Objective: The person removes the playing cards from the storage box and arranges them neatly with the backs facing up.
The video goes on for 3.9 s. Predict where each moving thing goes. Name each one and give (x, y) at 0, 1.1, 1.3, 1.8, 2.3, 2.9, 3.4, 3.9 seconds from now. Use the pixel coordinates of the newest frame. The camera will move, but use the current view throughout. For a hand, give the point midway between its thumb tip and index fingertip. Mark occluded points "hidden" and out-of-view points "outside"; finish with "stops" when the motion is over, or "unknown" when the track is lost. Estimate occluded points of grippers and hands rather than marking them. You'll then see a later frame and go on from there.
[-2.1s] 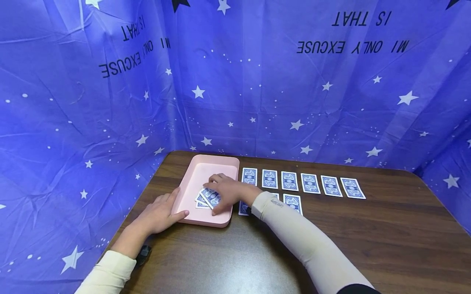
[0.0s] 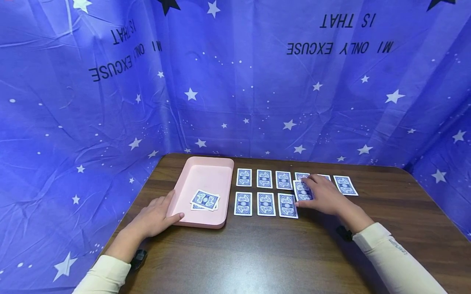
blue-backed playing card: (303, 192) (309, 206) stops
right hand: (300, 192) (305, 207) (304, 207) (305, 208) (300, 196) (270, 187) (247, 191) (231, 194)

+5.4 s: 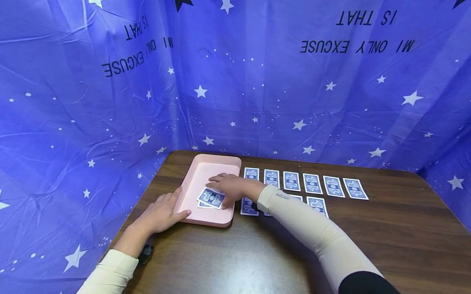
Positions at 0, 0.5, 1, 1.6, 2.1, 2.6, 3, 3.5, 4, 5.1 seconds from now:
blue-backed playing card: (211, 197) (211, 198) (211, 198) (212, 196) (214, 192) (241, 184) (265, 184) (295, 190) (323, 202) (343, 213)
right hand: (213, 197) (211, 199) (211, 201) (211, 199) (213, 194) (238, 186) (264, 185) (294, 189) (321, 203) (342, 215)

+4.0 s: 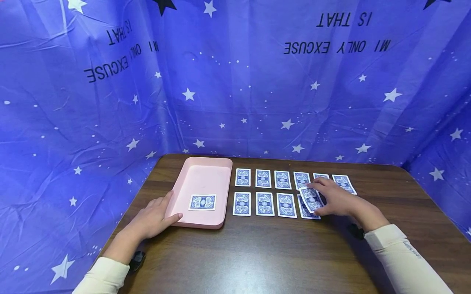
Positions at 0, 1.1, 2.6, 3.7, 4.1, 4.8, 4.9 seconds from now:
blue-backed playing card: (312, 199) (332, 209) stops
right hand: (311, 200) (331, 211) (303, 185) (229, 190) (209, 193) (204, 201) (203, 201)

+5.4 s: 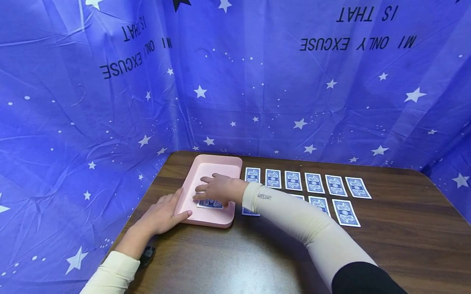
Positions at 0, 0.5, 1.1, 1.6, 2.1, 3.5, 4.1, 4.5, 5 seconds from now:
blue-backed playing card: (210, 202) (211, 201) (212, 197) (216, 187) (236, 184) (324, 192) (359, 205) (369, 211) (369, 212)
right hand: (209, 205) (210, 206) (212, 199) (213, 188) (231, 185) (322, 191) (356, 206) (366, 213) (367, 214)

